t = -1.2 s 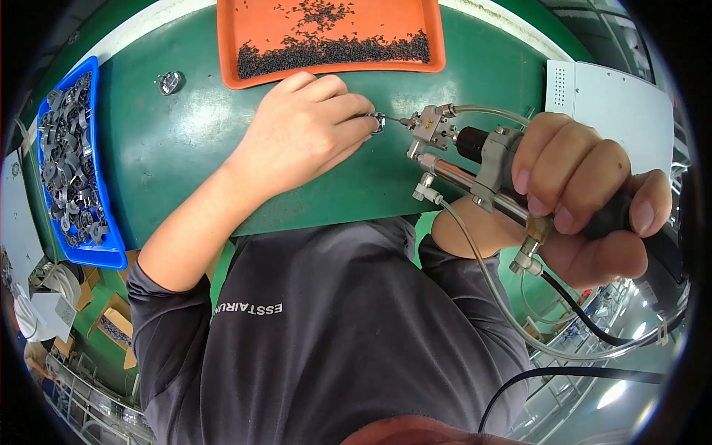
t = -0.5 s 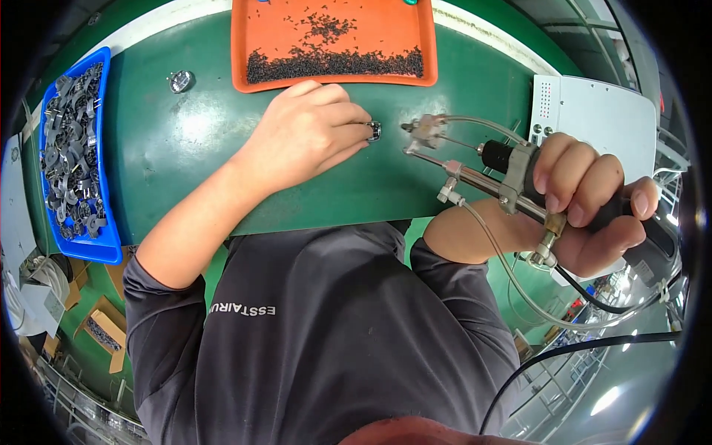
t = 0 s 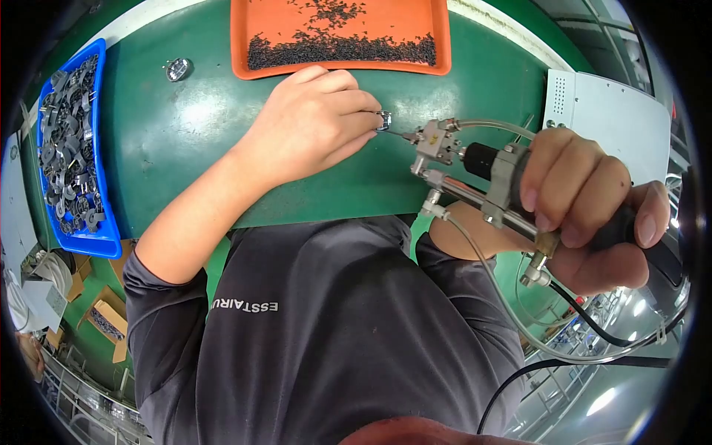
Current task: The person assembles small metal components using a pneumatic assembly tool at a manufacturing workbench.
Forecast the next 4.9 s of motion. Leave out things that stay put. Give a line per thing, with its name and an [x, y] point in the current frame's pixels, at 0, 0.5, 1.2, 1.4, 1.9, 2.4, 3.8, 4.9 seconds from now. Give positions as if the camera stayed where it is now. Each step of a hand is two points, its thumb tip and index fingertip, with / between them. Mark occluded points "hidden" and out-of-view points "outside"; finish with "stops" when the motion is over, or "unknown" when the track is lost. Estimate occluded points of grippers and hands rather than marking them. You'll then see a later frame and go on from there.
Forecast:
pneumatic screwdriver: [510, 178] [496, 172] [566, 215] [559, 194] [573, 195] [561, 167] [524, 166] [499, 173]
small black and metal component: hidden hidden hidden outside outside outside [381, 121] [384, 123]
left hand: [366, 133]/[371, 120] [365, 133]/[367, 122] [354, 131]/[352, 126] [124, 79]/[116, 77] outside outside [368, 136]/[373, 122] [369, 133]/[369, 125]
right hand: [632, 300]/[650, 243] [621, 304]/[633, 240] [620, 311]/[648, 262] [626, 290]/[648, 240] [616, 293]/[642, 242] [635, 290]/[665, 231] [627, 248]/[640, 199] [614, 300]/[629, 244]

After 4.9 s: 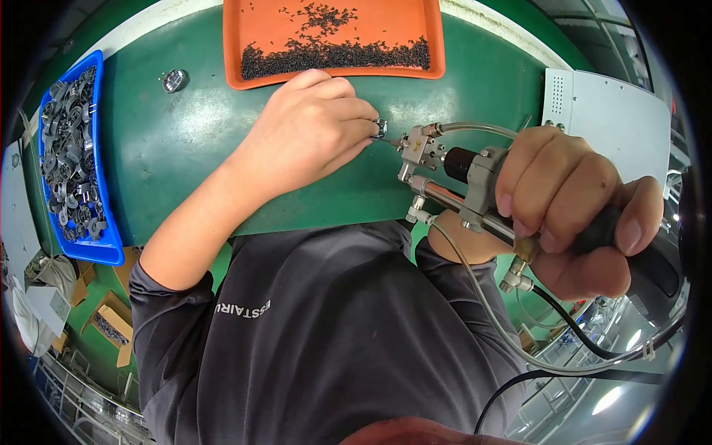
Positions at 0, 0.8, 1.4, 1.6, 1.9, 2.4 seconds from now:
pneumatic screwdriver: [489, 180] [556, 228] [532, 191] [534, 185] [546, 169] [514, 167]
small black and metal component: [379, 128] [356, 94] hidden hidden hidden hidden
small black and metal component: hidden hidden hidden outside outside [385, 128]
left hand: [364, 139]/[363, 130] [316, 118]/[316, 110] outside outside outside [369, 143]/[371, 130]
right hand: [611, 312]/[627, 254] [620, 296]/[647, 278] [594, 254]/[634, 237] [595, 243]/[640, 229] [627, 248]/[661, 228] [601, 257]/[647, 227]

